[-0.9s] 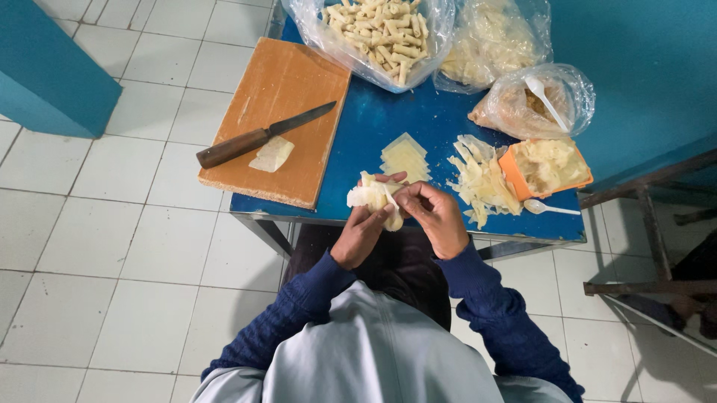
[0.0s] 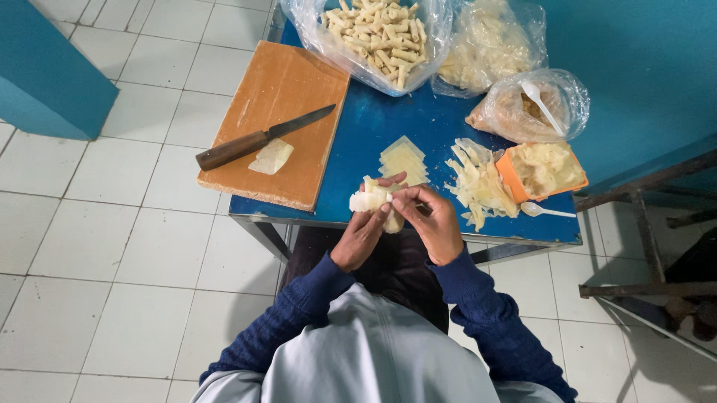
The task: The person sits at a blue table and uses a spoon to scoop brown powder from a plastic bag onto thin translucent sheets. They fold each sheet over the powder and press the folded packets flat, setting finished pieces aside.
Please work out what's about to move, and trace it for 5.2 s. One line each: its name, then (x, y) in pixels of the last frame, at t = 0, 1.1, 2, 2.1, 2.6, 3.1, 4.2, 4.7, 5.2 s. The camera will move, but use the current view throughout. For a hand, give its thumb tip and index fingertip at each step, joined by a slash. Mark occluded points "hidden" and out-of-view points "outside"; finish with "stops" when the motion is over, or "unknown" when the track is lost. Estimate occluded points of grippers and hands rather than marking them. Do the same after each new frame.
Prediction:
stack of pale pastry sheets: (375, 201) (379, 200) (354, 195) (346, 191) (327, 177) (327, 139) (326, 105) (321, 113) (321, 113)
single thin translucent sheet: hidden (413, 198) (430, 202) (453, 193) (389, 174) (396, 159) stops
left hand: (388, 203)/(404, 187) (369, 190)/(382, 177) (335, 186)/(347, 168) (329, 182)/(339, 162) (323, 169)/(322, 151) (330, 130)/(316, 111) (330, 119)/(317, 102) (360, 159)/(357, 144) (386, 170)/(384, 139)
right hand: (398, 202)/(397, 202) (435, 193)/(423, 191) (452, 202)/(452, 183) (459, 194)/(469, 174) (392, 187)/(395, 163) (383, 184)/(381, 163) (473, 151)/(490, 139) (487, 151)/(494, 149) (422, 174)/(409, 157)

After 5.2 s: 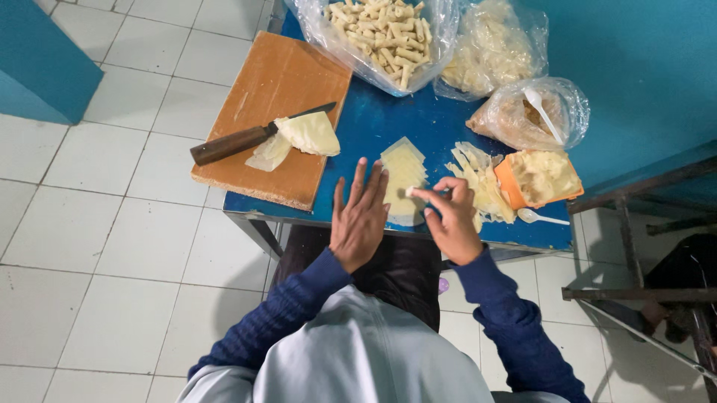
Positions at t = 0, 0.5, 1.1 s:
right hand: (429, 213)/(415, 192) (435, 211)/(413, 194) (441, 212)/(400, 190)

